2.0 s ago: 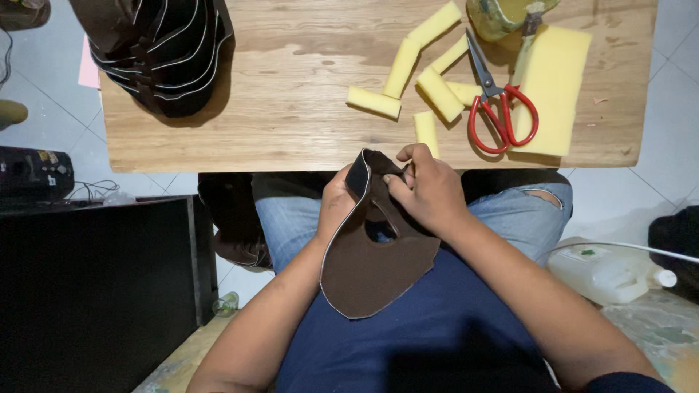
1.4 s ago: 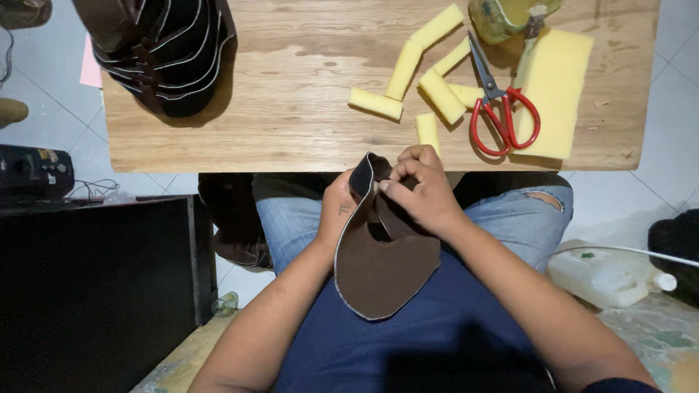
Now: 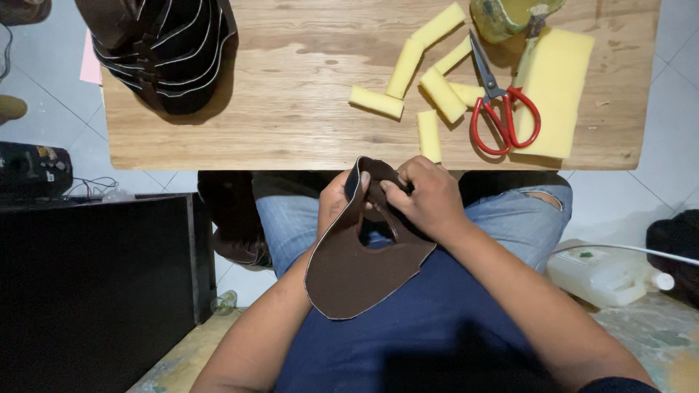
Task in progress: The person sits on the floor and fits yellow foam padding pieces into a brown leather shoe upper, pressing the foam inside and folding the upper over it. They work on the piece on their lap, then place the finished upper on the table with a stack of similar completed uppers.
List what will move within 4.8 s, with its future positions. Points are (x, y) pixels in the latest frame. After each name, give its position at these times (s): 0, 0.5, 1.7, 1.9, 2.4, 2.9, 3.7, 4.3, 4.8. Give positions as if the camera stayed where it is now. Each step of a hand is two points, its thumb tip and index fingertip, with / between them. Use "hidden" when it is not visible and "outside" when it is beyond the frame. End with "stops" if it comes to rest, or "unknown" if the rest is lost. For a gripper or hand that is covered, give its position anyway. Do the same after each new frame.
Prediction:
brown leather shoe upper: (364, 249) (352, 255) (363, 257) (365, 253) (354, 233) (335, 200) (339, 208) (339, 199) (351, 208)
left hand: (367, 174)/(377, 184) (371, 174)/(371, 167) (375, 174)/(370, 163) (377, 171)/(372, 160) (372, 169)/(374, 157) (375, 164)/(370, 169) (374, 168)/(369, 169) (385, 170)/(377, 167) (375, 168)/(371, 177)
right hand: (385, 186)/(404, 183) (380, 201)/(392, 180) (392, 187)/(396, 184) (394, 185)/(403, 189) (397, 191)/(402, 173) (395, 180)/(396, 164) (392, 180)/(394, 167) (394, 167)/(401, 160) (391, 170)/(394, 153)

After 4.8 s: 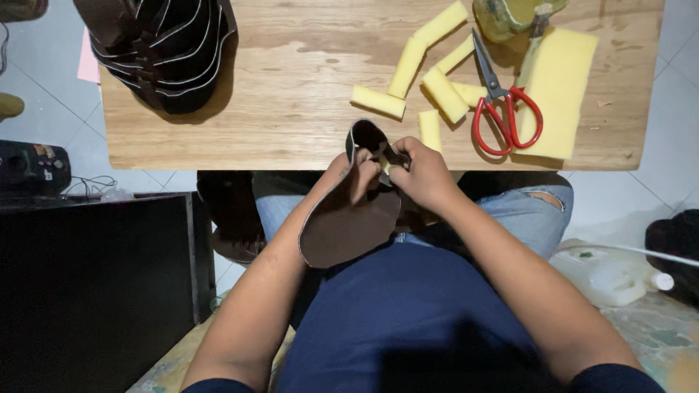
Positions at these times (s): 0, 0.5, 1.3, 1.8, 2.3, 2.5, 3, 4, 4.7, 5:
brown leather shoe upper: (352, 207) (348, 212) (355, 220) (352, 228) (345, 239) (348, 234) (355, 233) (315, 201) (330, 194) (332, 193)
left hand: (376, 168)/(372, 177) (352, 153)/(369, 156) (360, 149)/(374, 138) (359, 156)/(367, 148) (366, 162)/(367, 152) (373, 179)/(380, 167) (362, 164)/(371, 159) (366, 166)/(369, 161) (383, 196)/(380, 156) (373, 160)/(370, 152)
right hand: (391, 170)/(394, 153) (395, 175)/(397, 162) (380, 191)/(373, 187) (374, 182)/(398, 176) (381, 184)/(385, 172) (386, 182)/(392, 182) (389, 183)/(392, 178) (391, 178)/(389, 166) (386, 169)/(391, 160) (383, 156)/(388, 134)

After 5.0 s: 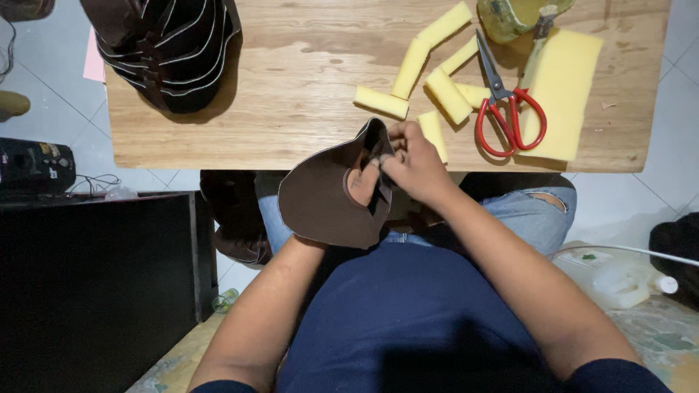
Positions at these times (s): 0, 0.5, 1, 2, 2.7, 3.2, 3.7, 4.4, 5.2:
brown leather shoe upper: (334, 193) (329, 190) (328, 191) (355, 186) (345, 213) (325, 223) (355, 227) (345, 239) (354, 237)
left hand: (375, 161)/(373, 153) (376, 190)/(366, 169) (375, 168)/(372, 157) (373, 165)/(378, 152) (362, 174)/(366, 158) (369, 194)/(372, 168) (385, 189)/(385, 163) (389, 192)/(389, 177) (372, 162)/(382, 162)
right hand: (386, 156)/(391, 135) (389, 155)/(388, 146) (380, 155)/(378, 143) (375, 171)/(368, 158) (371, 188)/(369, 174) (382, 192)/(379, 175) (412, 174)/(392, 163) (397, 185)/(394, 177) (393, 190)/(399, 182)

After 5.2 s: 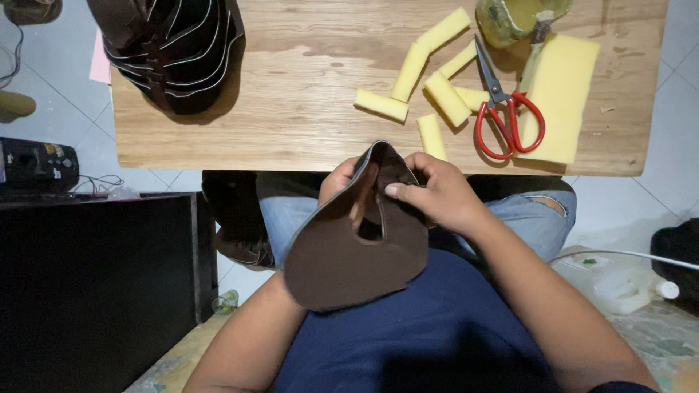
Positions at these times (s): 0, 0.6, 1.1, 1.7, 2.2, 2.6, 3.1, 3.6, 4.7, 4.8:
brown leather shoe upper: (354, 238) (331, 237) (341, 231) (372, 236) (365, 248) (471, 68) (436, 126) (428, 118) (320, 206) (308, 188)
left hand: (372, 164)/(382, 164) (362, 151)/(375, 163) (361, 162)/(366, 173) (366, 156)/(358, 151) (377, 152)/(376, 149) (408, 188)/(399, 147) (381, 131)/(372, 129) (369, 148)/(374, 142) (368, 182)/(369, 153) (372, 175)/(369, 153)
right hand: (393, 192)/(399, 184) (384, 203)/(395, 189) (384, 193)/(396, 181) (380, 181)/(403, 180) (390, 176)/(394, 164) (425, 124)/(422, 121) (410, 140)/(400, 150) (402, 137)/(400, 131) (391, 184)/(386, 172) (376, 183)/(376, 170)

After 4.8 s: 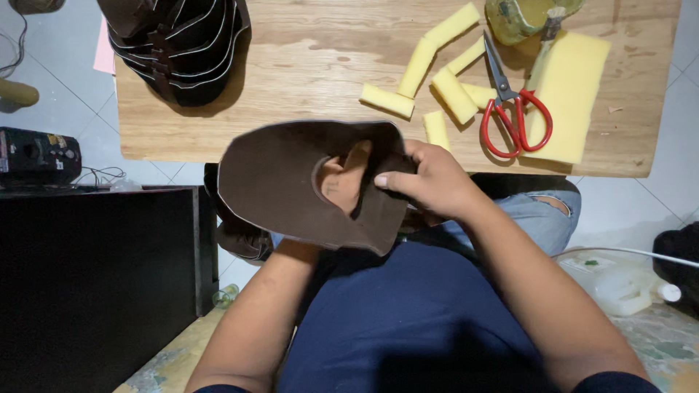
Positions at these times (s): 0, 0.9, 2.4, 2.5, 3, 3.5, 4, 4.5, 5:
brown leather shoe upper: (311, 183) (336, 150) (331, 148) (330, 145) (326, 153) (327, 151) (329, 156) (325, 149) (327, 145)
left hand: (375, 171)/(373, 149) (380, 163)/(388, 166) (293, 130)/(299, 129) (251, 139)/(255, 137) (397, 142)/(391, 142) (394, 141)/(398, 147) (392, 139)/(389, 146) (405, 135)/(398, 141) (392, 124)/(384, 137)
right hand: (380, 179)/(380, 166) (392, 169)/(390, 161) (412, 156)/(417, 148) (413, 156)/(420, 147) (399, 161)/(405, 145) (405, 148)/(406, 147) (409, 144)/(415, 132) (408, 133)/(406, 118) (402, 135)/(401, 118)

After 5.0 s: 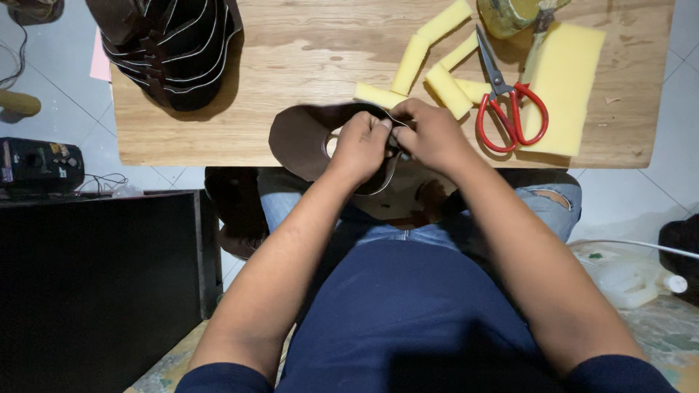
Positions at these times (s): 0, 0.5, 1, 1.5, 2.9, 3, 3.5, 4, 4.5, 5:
red-handled scissors: (503, 96) (501, 95) (494, 114) (453, 154) (451, 152) (449, 151) (448, 149) (450, 155) (455, 160) (448, 162)
left hand: (388, 122)/(381, 135) (395, 116)/(386, 128) (392, 118)/(386, 129) (392, 118)/(385, 130) (389, 114)/(387, 125) (391, 115)/(388, 126) (394, 117)/(391, 125) stops
right hand: (399, 133)/(398, 116) (493, 117)/(509, 97) (497, 137)/(518, 122) (457, 174)/(477, 153) (467, 173)/(475, 156) (466, 171)/(470, 154) (460, 168)/(471, 152) (463, 173)/(470, 160) (468, 184)/(479, 167) (466, 190)/(475, 175)

